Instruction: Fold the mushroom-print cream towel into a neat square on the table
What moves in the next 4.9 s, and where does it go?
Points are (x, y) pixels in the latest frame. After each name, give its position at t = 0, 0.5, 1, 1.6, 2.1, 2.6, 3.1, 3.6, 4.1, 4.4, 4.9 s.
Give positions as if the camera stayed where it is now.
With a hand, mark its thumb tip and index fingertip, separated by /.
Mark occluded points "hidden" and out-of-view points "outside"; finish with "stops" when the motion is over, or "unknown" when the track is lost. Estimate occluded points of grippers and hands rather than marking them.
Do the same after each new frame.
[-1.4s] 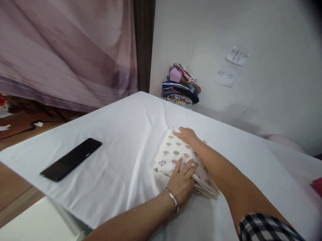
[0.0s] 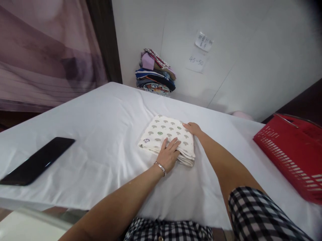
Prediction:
cream mushroom-print towel: (169, 138) (169, 138) (169, 137) (169, 138) (171, 140) (171, 137) (169, 139) (168, 137) (170, 139) (171, 140) (177, 144)
left hand: (176, 153)/(177, 155) (176, 155)/(178, 158) (178, 155)/(179, 158) (158, 148)/(162, 146) (149, 146)/(153, 145) (148, 146)/(152, 146) (146, 150)/(152, 149) (141, 148)/(149, 147) (146, 148)/(150, 146) (147, 143)/(146, 141) (164, 158)/(163, 154)
right hand: (183, 124)/(186, 128) (186, 124)/(187, 124) (184, 152)/(180, 147) (184, 156)/(177, 149) (176, 150)/(172, 146) (156, 123)/(157, 117) (157, 123)/(159, 117) (157, 156)/(152, 145) (178, 164)/(172, 151) (184, 166)/(179, 154) (202, 161)/(195, 156)

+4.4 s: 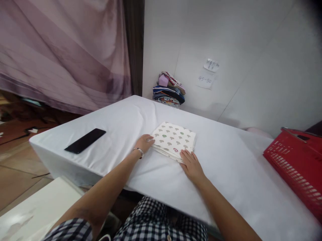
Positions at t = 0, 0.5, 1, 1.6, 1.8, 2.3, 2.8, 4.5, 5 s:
cream mushroom-print towel: (174, 140) (177, 142) (176, 142) (177, 141) (177, 142) (175, 142) (173, 143) (176, 146) (178, 147)
left hand: (154, 140)/(153, 139) (165, 152)/(165, 149) (170, 153)/(171, 152) (171, 154)/(172, 155) (173, 154)/(173, 150) (170, 150)/(171, 144) unknown
right hand: (182, 163)/(179, 153) (198, 161)/(193, 157) (190, 155)/(185, 152) (192, 158)/(187, 155) (191, 158)/(186, 154) (187, 159)/(186, 150) (176, 139)/(177, 133) (196, 150)/(194, 144) (197, 152)/(197, 147)

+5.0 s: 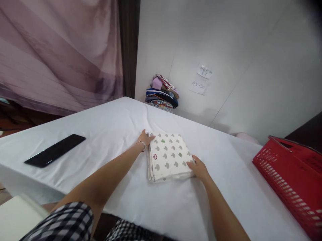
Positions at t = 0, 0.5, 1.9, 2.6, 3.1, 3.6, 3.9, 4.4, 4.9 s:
cream mushroom-print towel: (170, 156) (171, 157) (174, 154) stops
left hand: (155, 137)/(145, 128) (158, 161)/(149, 147) (156, 160)/(154, 161) (168, 170)/(170, 167) (171, 171)/(173, 167) stops
right hand: (189, 162)/(190, 155) (191, 165)/(194, 158) (188, 176)/(189, 162) (188, 174)/(185, 167) (189, 171)/(184, 168) (189, 174)/(184, 168) (192, 174)/(184, 168) (190, 171)/(185, 168) (189, 173)/(185, 173)

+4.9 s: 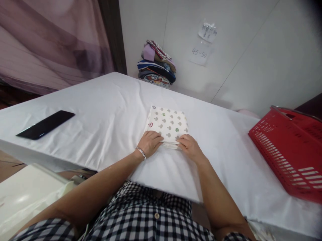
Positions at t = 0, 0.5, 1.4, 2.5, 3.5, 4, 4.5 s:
cream mushroom-print towel: (167, 126) (167, 126) (167, 126) (166, 127) (158, 129) (158, 129) (156, 127)
left hand: (162, 142)/(164, 140) (163, 143)/(164, 140) (165, 144)/(165, 142) (151, 140)/(150, 143) (135, 123)/(132, 118) (153, 132)/(151, 123) (154, 136)/(157, 128)
right hand: (179, 143)/(175, 143) (177, 146)/(175, 143) (178, 146)/(175, 144) (175, 147)/(170, 146) (176, 141)/(175, 135) (181, 140)/(178, 135) (186, 130)/(187, 125)

